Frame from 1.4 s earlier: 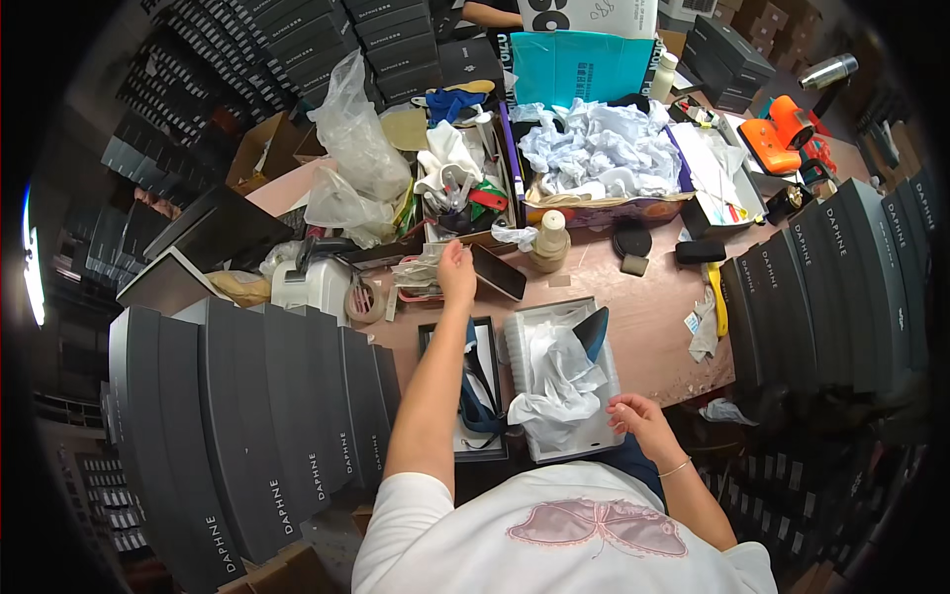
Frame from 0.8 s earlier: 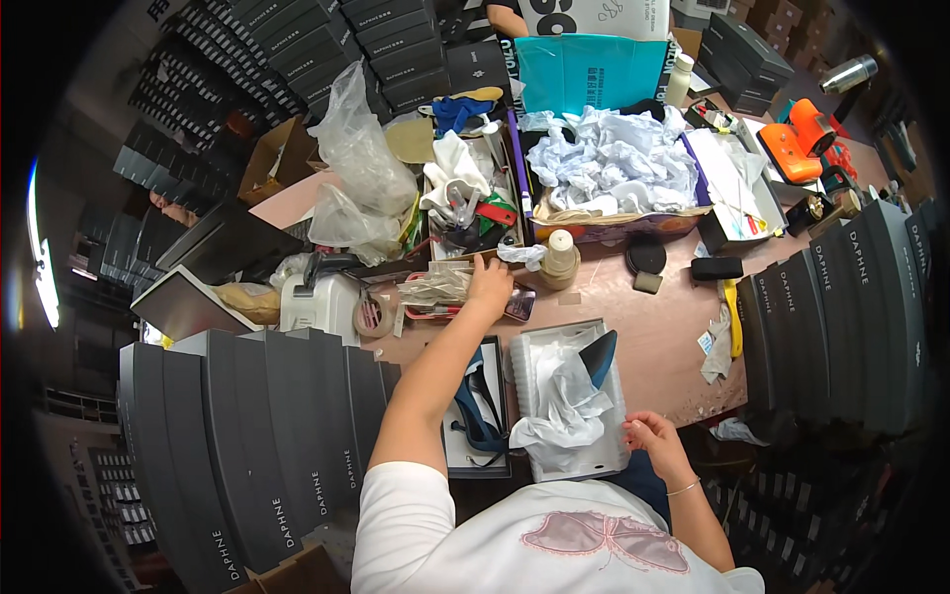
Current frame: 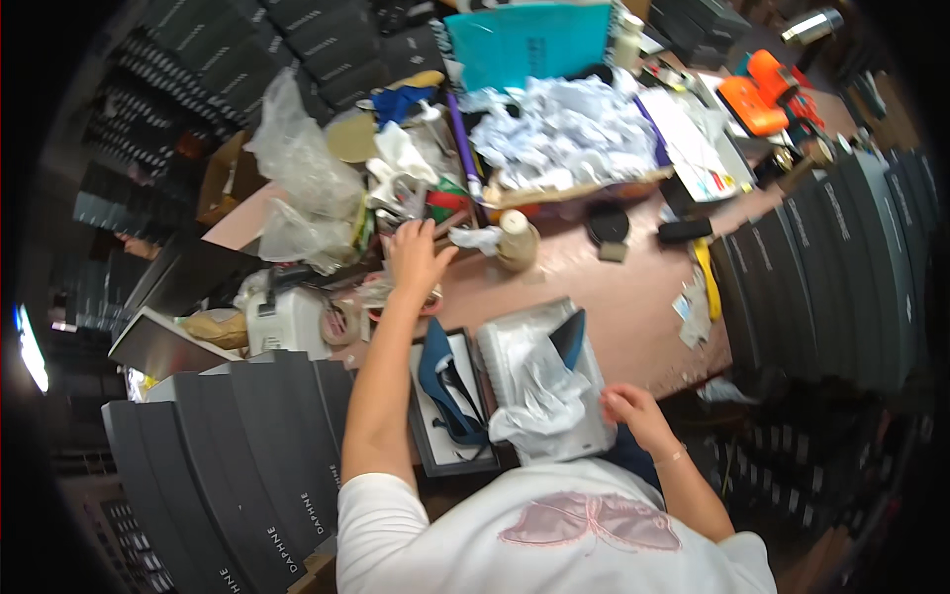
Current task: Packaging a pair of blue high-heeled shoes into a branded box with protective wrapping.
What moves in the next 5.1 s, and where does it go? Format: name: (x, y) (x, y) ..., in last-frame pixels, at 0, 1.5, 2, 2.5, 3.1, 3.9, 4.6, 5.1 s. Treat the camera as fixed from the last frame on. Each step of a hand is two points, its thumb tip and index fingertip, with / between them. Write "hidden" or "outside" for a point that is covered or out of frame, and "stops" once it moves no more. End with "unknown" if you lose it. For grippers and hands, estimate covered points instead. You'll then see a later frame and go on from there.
blue high-heeled shoe: (567, 342) (663, 274) (549, 475) (529, 464) (536, 433) (484, 449) (486, 460) (470, 444)
white protective shoe bag: (540, 398) (480, 382) (507, 353) stops
white foam toe insert: hidden hidden hidden hidden hidden (500, 417) (539, 351) (539, 351)
white tissue toe stuffing: hidden hidden hidden (509, 422) (526, 399) hidden hidden hidden
left hand: (453, 251)/(433, 224) (497, 452)/(506, 439) (518, 398)/(559, 404) (485, 439)/(540, 428) (493, 411)/(535, 396) (440, 434)/(498, 436) (428, 431)/(471, 414) (441, 393)/(464, 383)
right hand: (611, 399)/(603, 394) (696, 306)/(701, 299) (614, 421)/(619, 392) (523, 429)/(522, 416) (549, 408)/(545, 389) (524, 432)/(522, 427) (444, 453)/(465, 438) (453, 489)/(465, 447)

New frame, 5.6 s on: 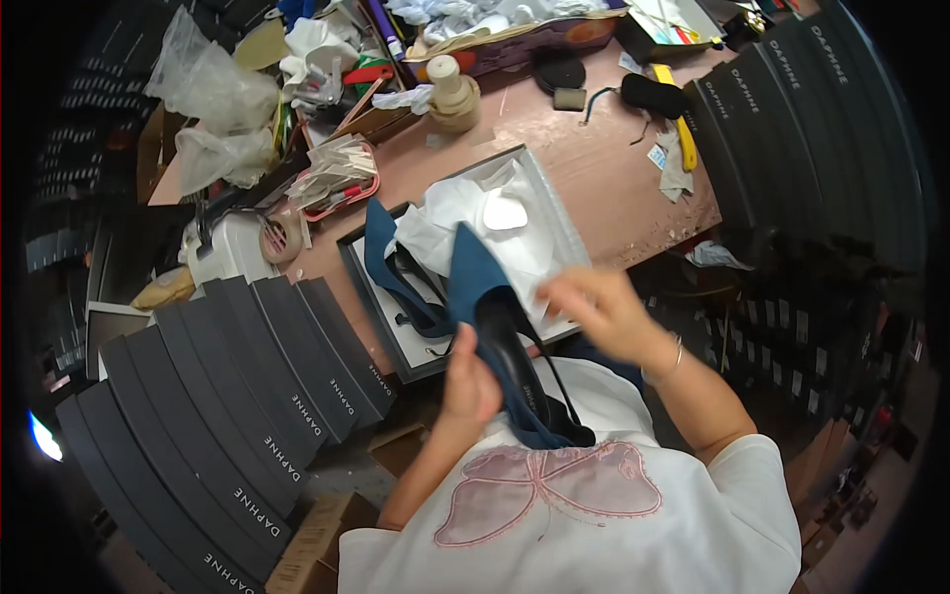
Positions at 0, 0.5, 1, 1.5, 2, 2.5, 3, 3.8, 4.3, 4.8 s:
blue high-heeled shoe: (505, 342) (491, 314) (501, 327) (481, 312) (482, 327) (502, 336) (487, 325) (523, 320) (549, 279) (517, 267)
white foam toe insert: (505, 212) (484, 286) (469, 278) (455, 271) (458, 298) hidden hidden hidden hidden hidden
white tissue toe stuffing: hidden hidden hidden hidden hidden (458, 307) (462, 293) (498, 295) (538, 239) (513, 234)
left hand: (448, 314)/(491, 297) (427, 284)/(485, 268) (452, 301)/(495, 286) (431, 284)/(483, 279) (450, 303)/(470, 298) (477, 330)/(466, 289) (451, 311)/(466, 295) (474, 306)/(473, 273) (488, 322)/(488, 266) (558, 356)/(548, 329)
right hand: (544, 312)/(528, 291) (521, 283)/(508, 261) (497, 295)/(496, 277) (510, 227)/(507, 219) (505, 200)/(491, 188) (471, 291)/(457, 280) (520, 230)/(517, 216) (503, 317)/(496, 233) (542, 236)/(549, 175) (595, 136)/(603, 132)

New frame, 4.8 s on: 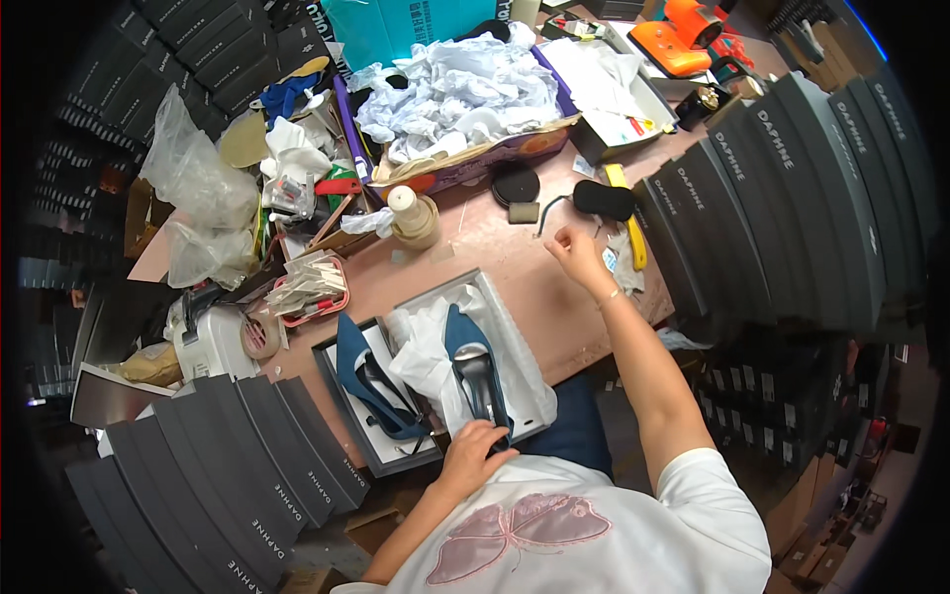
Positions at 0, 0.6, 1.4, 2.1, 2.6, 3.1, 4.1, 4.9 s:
thin blue ankle strap: (549, 209) (537, 265) (503, 452) (503, 438) (503, 440) (505, 439) (497, 439) (495, 437)
left hand: (515, 455)/(504, 431) (484, 390)/(478, 355) (486, 456)/(487, 446) (497, 439)/(490, 439) (499, 437)/(497, 438) (501, 439)/(501, 439) (492, 437)/(488, 436) (489, 435)/(488, 429)
right hand: (547, 246)/(555, 240) (550, 262)/(548, 263) (524, 443)/(525, 434) (508, 442)/(513, 427) (512, 441)/(512, 433) (513, 432)/(513, 430) (510, 434)/(507, 421) (503, 434)/(499, 415)

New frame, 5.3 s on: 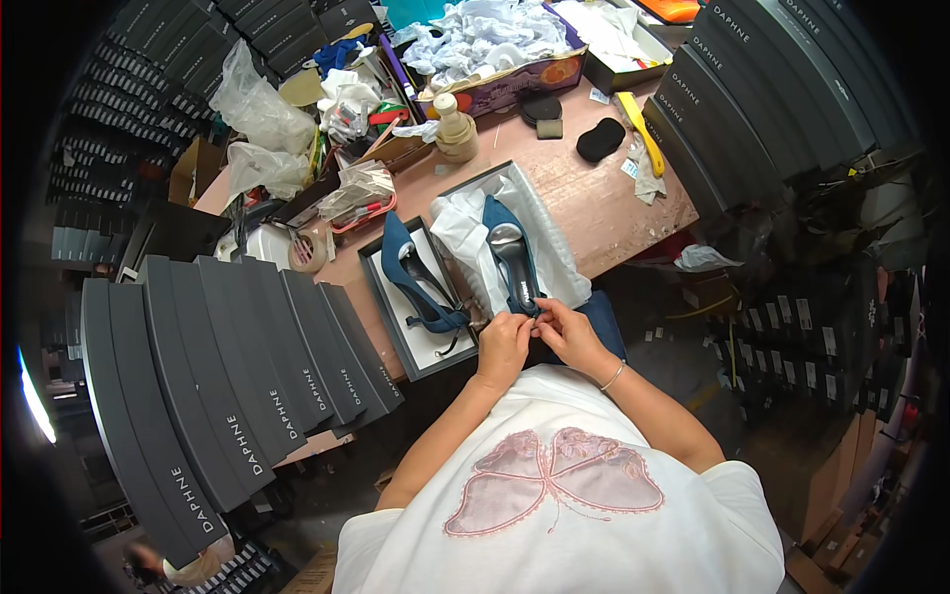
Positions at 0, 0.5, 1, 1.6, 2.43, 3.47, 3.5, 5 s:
left hand: (528, 321)/(526, 320) (525, 321)/(526, 321) (530, 322)/(531, 326) (529, 314)/(526, 307) (532, 321)/(523, 307) (534, 326)/(521, 315) (535, 326)/(522, 314) (521, 306)/(535, 282)

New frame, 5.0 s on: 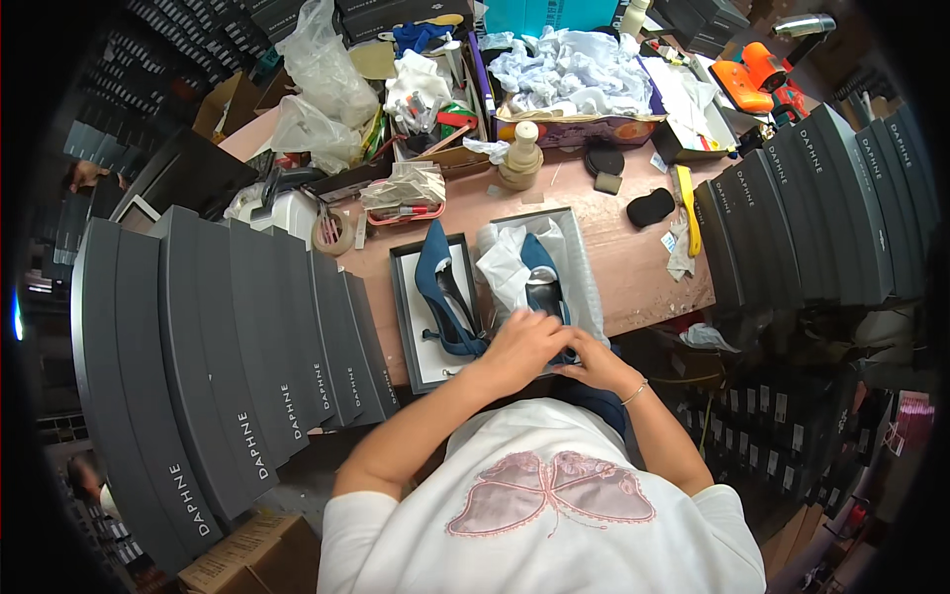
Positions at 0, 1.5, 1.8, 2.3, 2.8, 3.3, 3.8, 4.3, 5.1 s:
blue high-heeled shoe: (545, 291) (545, 321) (559, 305) (662, 298) (672, 270) (687, 340) (577, 324) (565, 367) (567, 314)
white protective shoe bag: (503, 264) (503, 264) (503, 264) (537, 293) (586, 130) (513, 224) (514, 248) (523, 251) (489, 251)
left hand: (546, 354)/(566, 336) (553, 307)/(547, 297) (545, 284)/(553, 287) (535, 246)/(531, 238) (571, 156)/(578, 158) (534, 232)/(528, 227) (442, 295)/(445, 273) (536, 293)/(553, 279) (524, 302)/(515, 293)
right hand: (556, 370)/(561, 349) (548, 418)/(567, 333) (565, 398)/(572, 340) (714, 334)/(672, 322) (724, 318)/(701, 299) (751, 389)/(724, 375) (624, 326)/(598, 320) (581, 410)/(583, 389) (652, 314)/(613, 311)

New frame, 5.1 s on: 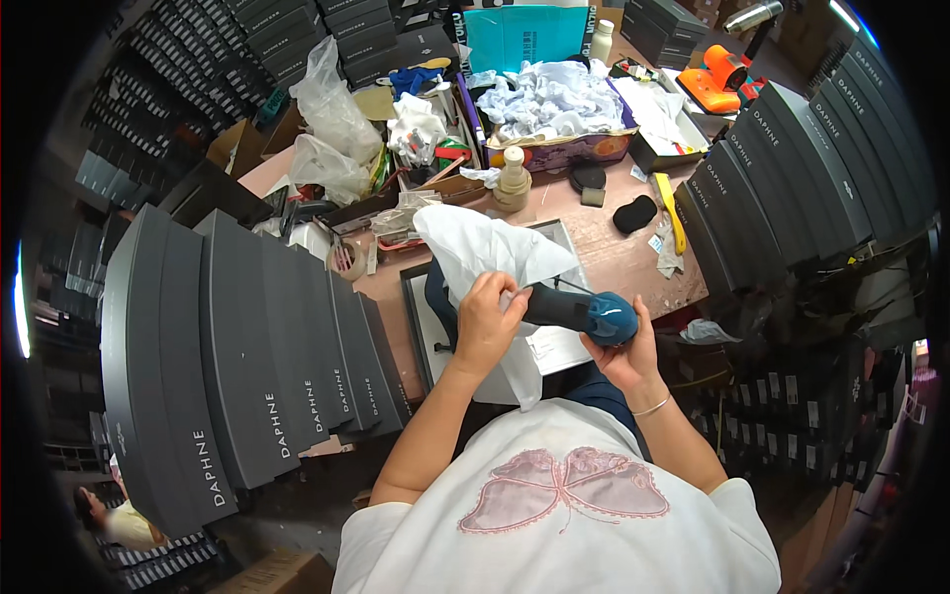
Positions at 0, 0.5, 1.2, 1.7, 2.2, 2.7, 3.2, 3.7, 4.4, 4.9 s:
blue high-heeled shoe: (564, 306) (618, 315) (643, 258) (632, 257) stops
blue high-heeled shoe: (439, 297) (439, 297) (439, 297) (439, 297) (448, 306) (442, 312) (451, 310) (453, 309) (447, 308) (501, 287)
white protective shoe bag: (490, 252) (587, 255) (642, 252) (632, 257) stops
white protective shoe bag: (508, 371) (508, 371) (508, 371) (441, 374) (408, 458) (444, 415) (444, 410) (448, 411) (454, 418) (381, 328)
left hand: (524, 294)/(515, 287) (609, 330)/(625, 318) (525, 354)/(515, 333) (415, 347)/(424, 336) (410, 456)/(406, 441) (472, 370)/(456, 344) (461, 371)/(469, 353) (462, 376)/(476, 350) (464, 375)/(465, 350) (364, 300)/(361, 281)
right hand: (641, 296)/(605, 299) (614, 330)/(613, 310) (627, 297)/(629, 266) (514, 388)/(493, 382) (493, 366)/(464, 330) (478, 353)/(451, 327) (491, 371)/(496, 373) (493, 382)/(495, 383) (482, 382)/(466, 341) (558, 306)/(533, 284)

